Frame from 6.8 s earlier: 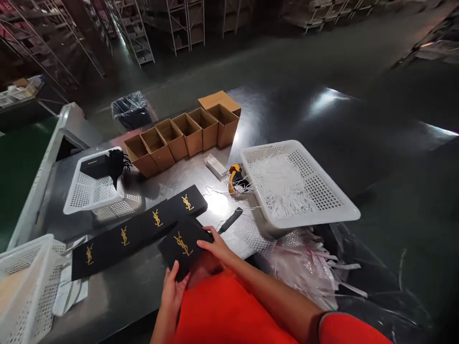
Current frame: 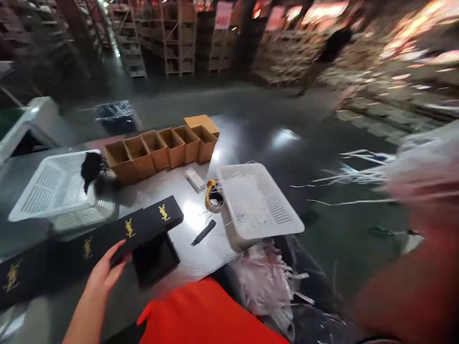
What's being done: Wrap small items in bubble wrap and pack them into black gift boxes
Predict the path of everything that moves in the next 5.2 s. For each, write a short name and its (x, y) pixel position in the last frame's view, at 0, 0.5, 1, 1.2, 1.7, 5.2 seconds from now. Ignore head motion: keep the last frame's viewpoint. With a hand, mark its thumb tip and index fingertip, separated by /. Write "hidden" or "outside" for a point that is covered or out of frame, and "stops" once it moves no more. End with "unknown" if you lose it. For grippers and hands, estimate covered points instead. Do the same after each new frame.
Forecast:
black gift box with gold logo: (151, 250) (140, 248) (142, 251) (143, 250) (147, 253) (142, 246)

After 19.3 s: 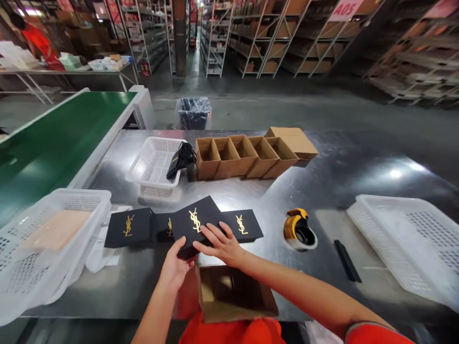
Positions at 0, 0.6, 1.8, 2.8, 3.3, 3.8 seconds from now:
black gift box with gold logo: (196, 226) (247, 295) (264, 311) (290, 232) (188, 225) (180, 230)
open brown cardboard box: (234, 293) hidden hidden (203, 283) (110, 179) (149, 151)
right hand: (207, 243)/(193, 244) (270, 323)/(262, 271) outside/(268, 277) (298, 246)/(296, 222) (194, 235)/(185, 226) (184, 242)/(176, 242)

